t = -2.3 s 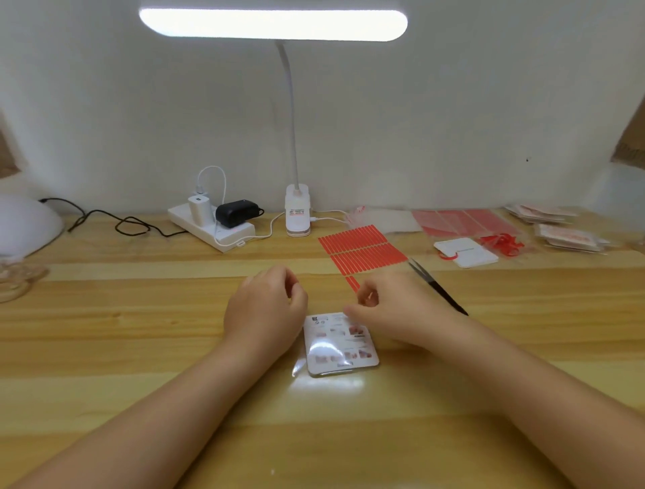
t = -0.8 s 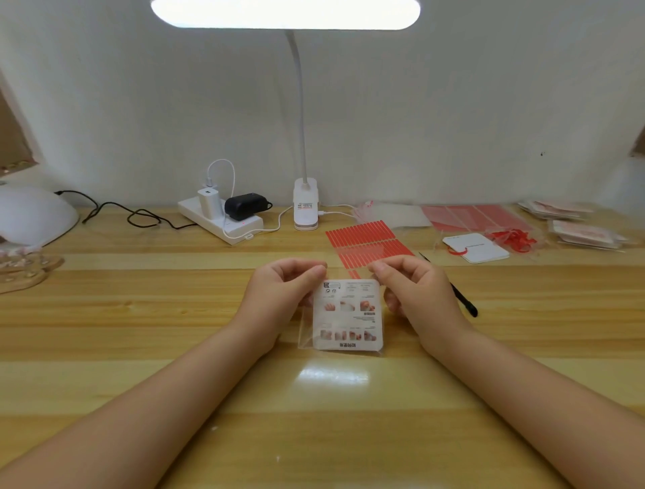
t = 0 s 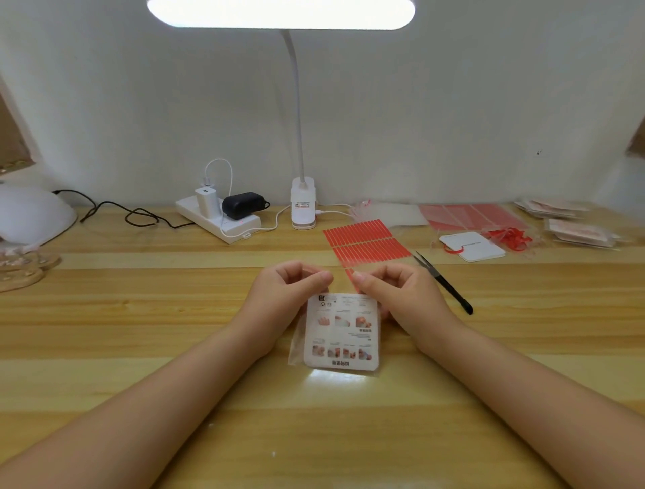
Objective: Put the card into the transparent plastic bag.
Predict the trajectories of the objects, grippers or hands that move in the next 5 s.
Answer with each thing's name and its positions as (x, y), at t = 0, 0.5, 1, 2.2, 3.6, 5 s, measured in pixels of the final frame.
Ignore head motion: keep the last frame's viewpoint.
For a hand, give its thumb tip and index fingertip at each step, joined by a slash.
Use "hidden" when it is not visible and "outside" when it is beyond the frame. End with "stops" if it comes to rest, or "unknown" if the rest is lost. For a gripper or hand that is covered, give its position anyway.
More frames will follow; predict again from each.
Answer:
nail card in clear plastic bag: (341, 332) (346, 324) (342, 323) (344, 315) (345, 299) (341, 292)
left hand: (333, 276)/(330, 285) (325, 279)/(327, 279) (311, 284)/(324, 272) (314, 275)/(325, 264) (309, 259)/(308, 239) (322, 266)/(336, 270)
right hand: (352, 276)/(357, 290) (361, 279)/(363, 273) (369, 288)/(369, 282) (361, 288)/(362, 268) (362, 277)/(359, 278) (358, 270)/(345, 278)

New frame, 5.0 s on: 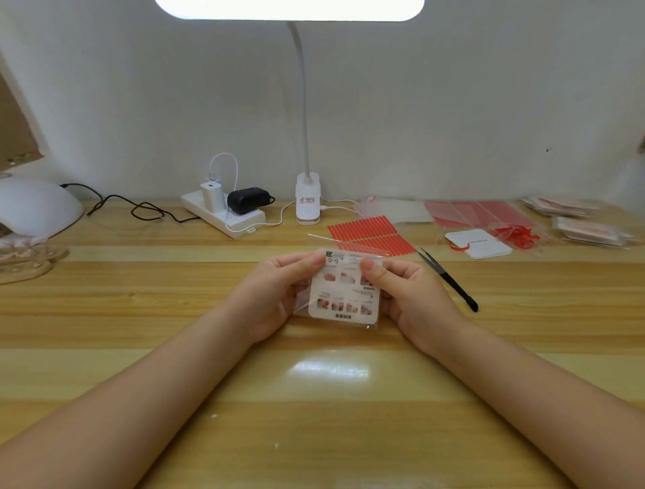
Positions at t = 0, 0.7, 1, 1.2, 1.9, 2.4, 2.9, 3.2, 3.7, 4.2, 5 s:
nail card in clear plastic bag: (345, 287) (352, 268) (371, 225) (367, 228) (356, 230) (355, 220) (520, 200) (616, 189) hidden hidden (600, 213)
left hand: (326, 261)/(340, 264) (347, 279)/(357, 270) (310, 244)/(306, 220) (335, 254)/(344, 265) (324, 258)/(329, 262) (363, 273)/(360, 270) (420, 257)/(426, 261) (458, 245)/(462, 254) (454, 252)/(463, 255) (447, 247)/(457, 251) (290, 240)/(300, 244)
right hand: (363, 265)/(349, 273) (393, 232)/(355, 270) (388, 249)/(386, 252) (381, 252)/(379, 258) (378, 248)/(374, 251) (361, 240)/(344, 244) (531, 220)/(521, 214) (626, 199)/(637, 198) (600, 217)/(597, 209) (554, 210)/(554, 213) (319, 251)/(319, 238)

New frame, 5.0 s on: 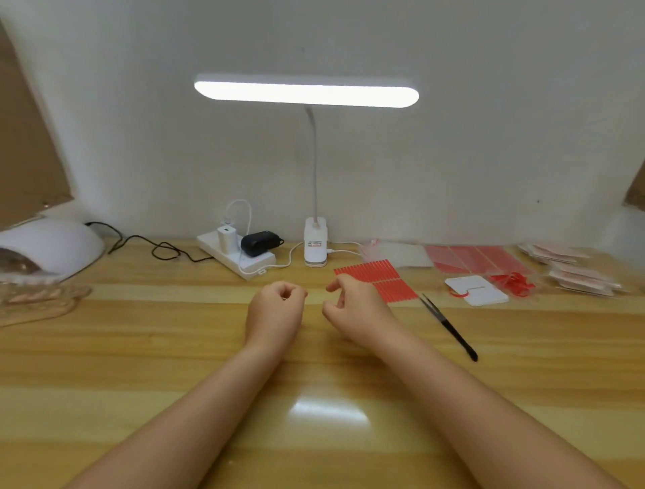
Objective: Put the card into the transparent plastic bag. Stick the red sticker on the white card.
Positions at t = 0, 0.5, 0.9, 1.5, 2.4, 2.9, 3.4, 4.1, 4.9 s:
wooden nail tip stand: (50, 293) (50, 293) (50, 293) (18, 295) (225, 272) (310, 298) (319, 301) stops
curled red backing scrap: (460, 294) (460, 294) (460, 294) (460, 294) (460, 294) (460, 294) (460, 294) (460, 294) (452, 307)
left hand: (298, 286)/(308, 291) (80, 280)/(84, 275) outside (13, 331)/outside (214, 287)/(202, 253) (288, 302)/(281, 276) (306, 285)/(312, 263) (336, 317)/(348, 309) (339, 319)/(349, 311)
right hand: (325, 298)/(324, 284) (265, 308)/(267, 314) (264, 311)/(265, 318) (260, 314)/(262, 321) (343, 295)/(337, 283) (387, 315)/(380, 309) (387, 317)/(378, 312) (482, 284)/(493, 281) (452, 295)/(487, 285)

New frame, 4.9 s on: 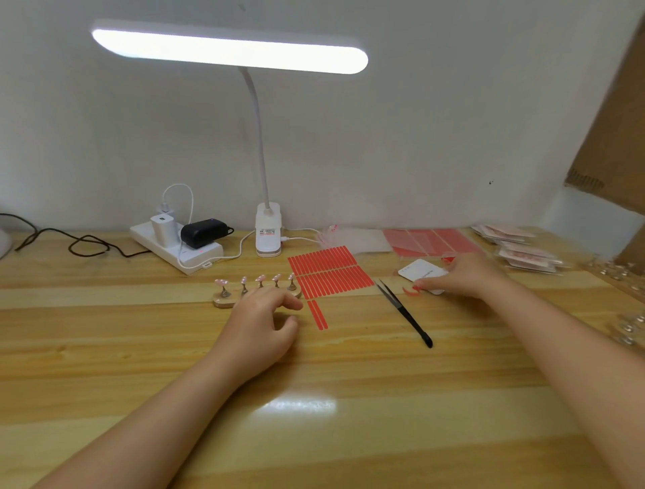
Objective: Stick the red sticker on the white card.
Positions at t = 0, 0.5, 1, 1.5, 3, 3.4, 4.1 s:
white Handmade Nail card: (424, 272) (425, 270) (440, 262) (439, 245) (303, 307) (315, 291) (265, 346)
left hand: (292, 314)/(303, 304) (293, 314)/(303, 304) (292, 311)/(305, 302) (292, 302)/(303, 297) (286, 262)/(281, 247) (282, 262)/(290, 253) (256, 313)/(259, 311)
right hand: (411, 280)/(445, 268) (419, 277)/(450, 285) (434, 261)/(449, 242) (456, 235)/(459, 239) (335, 297)/(328, 302) (343, 292)/(333, 288) (337, 313)/(346, 288)

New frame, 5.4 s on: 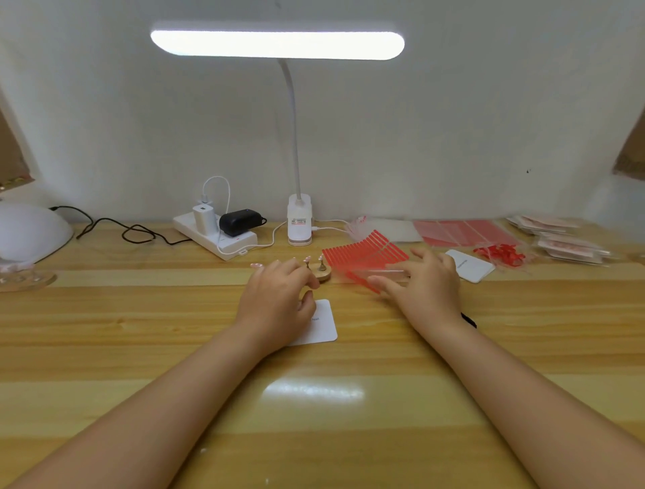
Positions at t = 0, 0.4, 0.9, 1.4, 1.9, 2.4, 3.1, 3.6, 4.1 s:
sheet of red sticker strips: (366, 258) (363, 244) (358, 260) (372, 286) (376, 291) (391, 291) (398, 292) (410, 287) (431, 201)
single red sticker strip: hidden hidden hidden (361, 227) (358, 227) (355, 241) (357, 246) (345, 212) (310, 246)
left hand: (305, 293)/(311, 289) (335, 250)/(316, 220) (333, 257)/(326, 209) (355, 224)/(357, 198) (354, 227)/(353, 222) (356, 237)/(360, 223) (359, 236)/(355, 233) (333, 196)/(339, 195) (285, 243)/(296, 238)
right hand: (369, 273)/(388, 265) (365, 257)/(373, 247) (336, 279)/(347, 218) (350, 247)/(350, 226) (353, 250)/(365, 231) (347, 254)/(360, 235) (347, 252)/(364, 237) (365, 240)/(380, 231) (413, 195)/(431, 186)

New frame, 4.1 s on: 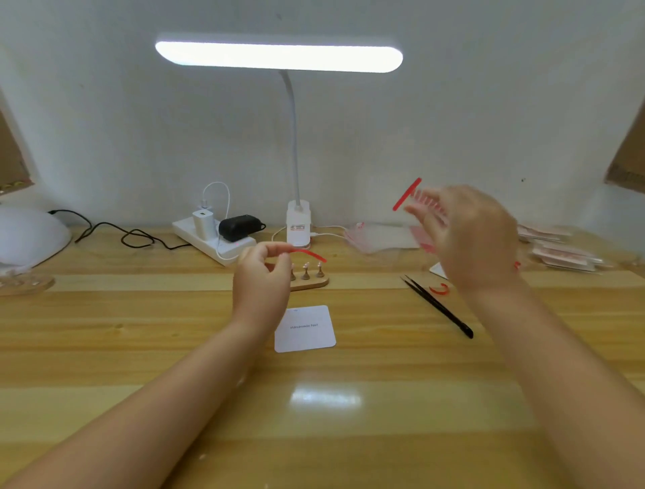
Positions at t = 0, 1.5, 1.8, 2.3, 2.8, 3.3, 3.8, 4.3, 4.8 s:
white Handmade Nail card: (304, 328) (304, 328) (313, 325) (314, 324) (313, 324) (315, 324) (322, 308) (329, 250) (327, 244)
sheet of red sticker strips: (428, 210) (392, 267) stops
single red sticker strip: (309, 253) (317, 279) (309, 298) (315, 292) (300, 279) (294, 267) (299, 258) (297, 199) (319, 205)
left hand: (284, 250)/(296, 245) (298, 262)/(301, 269) (299, 298)/(299, 279) (299, 294)/(304, 278) (283, 288)/(287, 268) (287, 282)/(280, 258) (309, 278)/(284, 248) (306, 206)/(274, 187) (322, 202)/(289, 186)
right hand: (411, 204)/(429, 195) (320, 309)/(327, 299) (307, 331)/(324, 297) (309, 329)/(328, 299) (315, 329)/(332, 296) (306, 339)/(328, 298) (313, 324)/(340, 275) (348, 243)/(349, 243) (327, 232)/(334, 229)

